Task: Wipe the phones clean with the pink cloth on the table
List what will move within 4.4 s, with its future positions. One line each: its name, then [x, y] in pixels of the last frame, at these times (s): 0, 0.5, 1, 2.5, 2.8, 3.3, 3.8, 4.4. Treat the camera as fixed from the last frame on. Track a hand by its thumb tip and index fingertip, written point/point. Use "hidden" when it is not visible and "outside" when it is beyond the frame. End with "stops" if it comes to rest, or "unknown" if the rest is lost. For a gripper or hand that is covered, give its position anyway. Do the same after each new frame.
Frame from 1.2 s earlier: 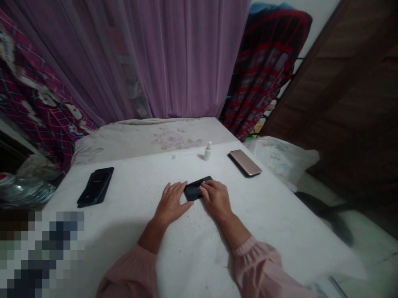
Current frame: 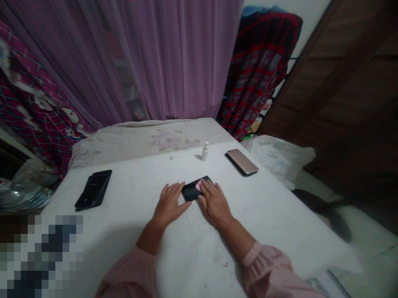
pink cloth: [199, 186] [199, 185] [199, 185] [189, 185] [183, 190] [199, 186] [190, 196] [187, 196]
left hand: [188, 201]/[185, 184] [188, 201]/[185, 183] [187, 200]/[186, 183] [186, 201]/[180, 176] stops
right hand: [200, 195]/[198, 184] [201, 195]/[198, 183] [200, 195]/[198, 183] [190, 195]/[187, 184] [186, 201]/[181, 189] [202, 194]/[198, 184] [195, 206]/[188, 197] [191, 205]/[184, 196]

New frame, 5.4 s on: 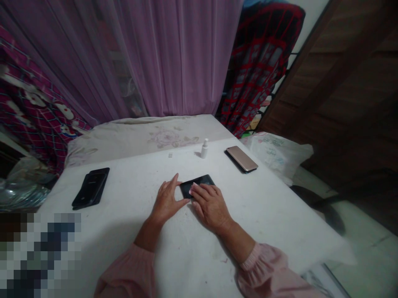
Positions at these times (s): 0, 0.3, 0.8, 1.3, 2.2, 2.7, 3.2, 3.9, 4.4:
pink cloth: [192, 190] [195, 191] [203, 185] [200, 183] [200, 182] [201, 187] [198, 196] [193, 191] [197, 186]
right hand: [194, 202]/[189, 191] [200, 194]/[200, 187] [209, 185]/[206, 181] [199, 193]/[196, 183] [200, 197]/[197, 183] [208, 189]/[206, 190] [212, 192]/[206, 189] [194, 196]/[191, 187] [199, 194]/[196, 185]

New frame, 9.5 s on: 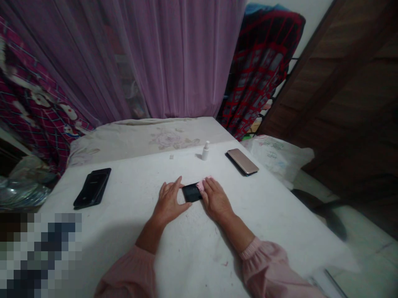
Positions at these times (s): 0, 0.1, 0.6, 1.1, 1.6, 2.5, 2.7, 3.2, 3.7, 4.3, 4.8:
pink cloth: [201, 185] [201, 185] [199, 186] [197, 187] [197, 190] [198, 190] [199, 190] [197, 192] [200, 188] stops
right hand: [200, 191]/[200, 181] [201, 190]/[202, 180] [201, 190]/[200, 181] [199, 192]/[197, 182] [199, 196]/[196, 185] [198, 201]/[198, 186] [201, 198]/[200, 184] [197, 202]/[196, 187] [203, 192]/[200, 183] [202, 193]/[200, 182] [201, 194]/[201, 182]

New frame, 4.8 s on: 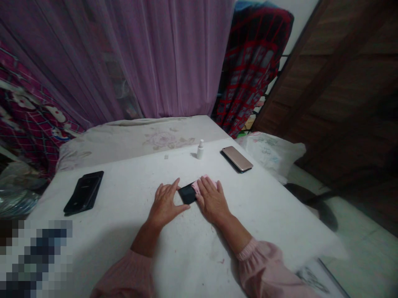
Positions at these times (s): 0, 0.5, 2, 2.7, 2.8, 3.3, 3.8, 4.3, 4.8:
pink cloth: [196, 187] [194, 191] [193, 185] [191, 197] [194, 197] [193, 187] [200, 190] [193, 190] [188, 192]
left hand: [186, 204]/[181, 179] [187, 204]/[184, 188] [186, 204]/[178, 176] stops
right hand: [197, 194]/[197, 181] [194, 201]/[194, 185] [191, 195]/[193, 181] [192, 212]/[186, 199] [197, 212]/[191, 197] [191, 198]/[191, 183] [199, 202]/[198, 186] [192, 198]/[191, 185] [190, 197]/[188, 186]

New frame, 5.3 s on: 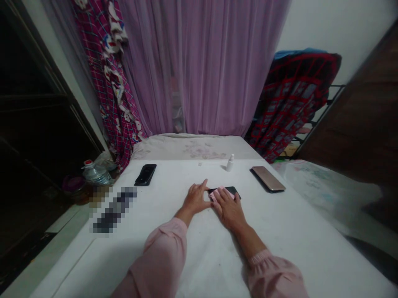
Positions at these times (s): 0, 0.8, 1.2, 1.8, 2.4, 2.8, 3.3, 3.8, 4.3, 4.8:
purple smartphone with cable: [116, 210] [116, 210] [118, 207] [117, 207] [115, 206] [119, 197] [120, 203] stops
left hand: [213, 204]/[209, 179] [165, 202]/[162, 194] [124, 208]/[110, 203] unknown

